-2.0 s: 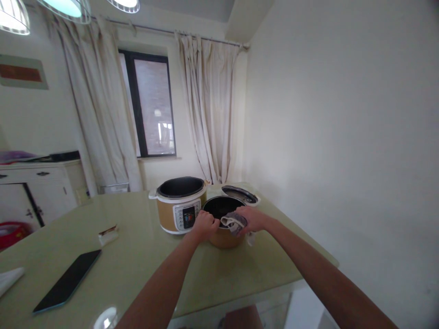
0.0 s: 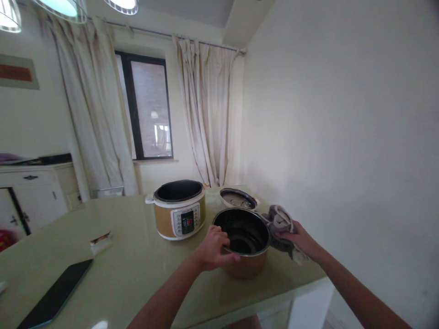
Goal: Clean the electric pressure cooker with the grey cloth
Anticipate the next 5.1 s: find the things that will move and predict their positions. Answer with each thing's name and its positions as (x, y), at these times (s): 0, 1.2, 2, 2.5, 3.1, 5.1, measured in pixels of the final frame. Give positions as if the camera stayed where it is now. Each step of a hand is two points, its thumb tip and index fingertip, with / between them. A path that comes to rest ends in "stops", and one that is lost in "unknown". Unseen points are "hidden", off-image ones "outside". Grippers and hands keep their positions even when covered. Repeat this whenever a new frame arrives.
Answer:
grey patterned cloth: (282, 230) (247, 218) (206, 215) (172, 225) (197, 197) hidden
copper-coloured inner pot with black lining: (241, 242) (271, 227) stops
gold and white electric pressure cooker: (179, 210) (181, 216) (185, 233) stops
left hand: (239, 256)/(226, 254) (202, 207)/(188, 207) (177, 205)/(182, 209) (165, 205)/(171, 196) (166, 204)/(167, 199) (163, 204)/(166, 200)
right hand: (277, 231)/(272, 222) (247, 223)/(252, 204) (205, 226)/(202, 210) (170, 226)/(173, 215) (209, 191)/(202, 185) unknown

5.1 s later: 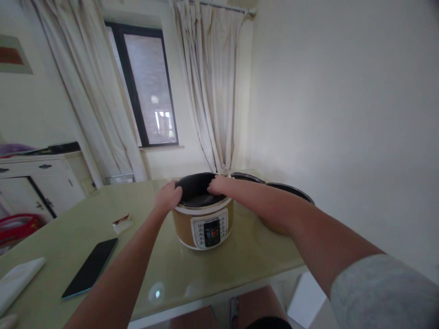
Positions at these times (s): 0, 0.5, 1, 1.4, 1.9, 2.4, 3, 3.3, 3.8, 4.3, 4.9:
grey patterned cloth: hidden (198, 183) (196, 192) (207, 178) (210, 198) (200, 193) (184, 189) (190, 186) (178, 191) (184, 184) (216, 179)

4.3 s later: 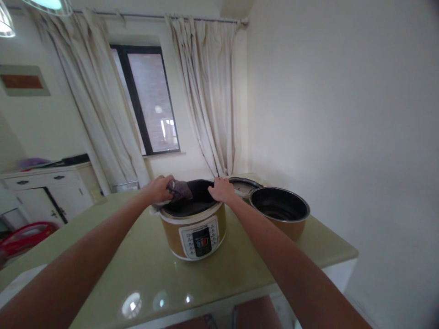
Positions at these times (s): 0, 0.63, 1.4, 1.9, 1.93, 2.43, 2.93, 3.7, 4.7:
grey patterned cloth: (177, 192) (209, 185) (176, 202) (203, 205) (203, 204) (203, 204) (204, 203) hidden (165, 193)
left hand: (170, 196)/(174, 184) (209, 186)/(213, 182) (172, 205)/(175, 201) (209, 200)/(211, 194) (209, 198)/(211, 191) unknown

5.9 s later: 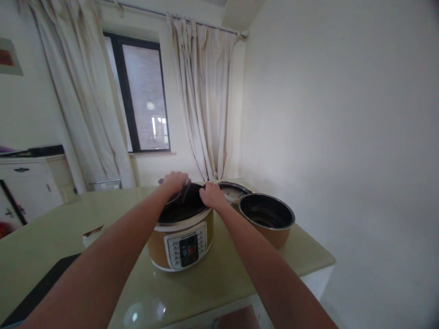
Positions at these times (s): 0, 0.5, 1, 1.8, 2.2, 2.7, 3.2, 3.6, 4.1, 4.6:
grey patterned cloth: (179, 191) (151, 201) (170, 214) (170, 223) (151, 218) (159, 194) (189, 196) (187, 200) (175, 210) (154, 210)
left hand: (183, 186)/(186, 181) (154, 198)/(157, 193) (195, 217)/(199, 207) (197, 222)/(194, 207) (161, 224)/(166, 211) (161, 193)/(164, 186) (200, 186)/(202, 182) (203, 192)/(206, 191) (184, 211)/(195, 208) (150, 211)/(165, 213)
right hand: (202, 189)/(203, 188) (202, 189)/(203, 186) (203, 187)/(203, 187) (203, 188)/(203, 187) (203, 188)/(203, 187) (203, 188)/(203, 187) (202, 180)/(204, 182) (204, 176)/(209, 176) (203, 177)/(205, 184) (203, 179)/(205, 185)

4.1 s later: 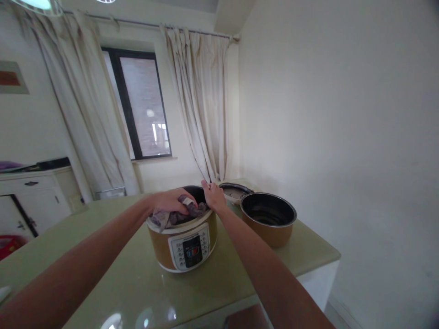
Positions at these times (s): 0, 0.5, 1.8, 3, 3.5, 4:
grey patterned cloth: (178, 213) (158, 215) (194, 198) (183, 182) (182, 187) (177, 190)
left hand: (187, 214)/(197, 210) (154, 215)/(169, 217) (200, 192)/(206, 187) (163, 158)/(163, 157) (162, 186)/(166, 178) (164, 165)/(163, 168)
right hand: (204, 180)/(206, 186) (204, 181)/(206, 188) (205, 182)/(206, 190) (211, 161)/(206, 156) (209, 158)/(203, 156) (183, 193)/(182, 195)

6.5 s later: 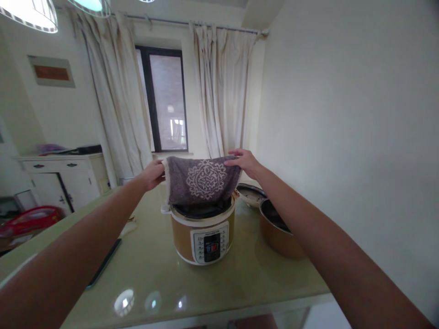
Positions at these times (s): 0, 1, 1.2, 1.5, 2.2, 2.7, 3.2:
grey patterned cloth: (203, 181) (206, 175) (205, 174) (214, 181) (207, 215) (208, 215) hidden
left hand: (180, 166)/(176, 165) (188, 156)/(183, 155) (202, 144)/(201, 150) (195, 154)/(198, 163) (181, 184)/(183, 192) (183, 190)/(184, 191) (182, 192)/(185, 191)

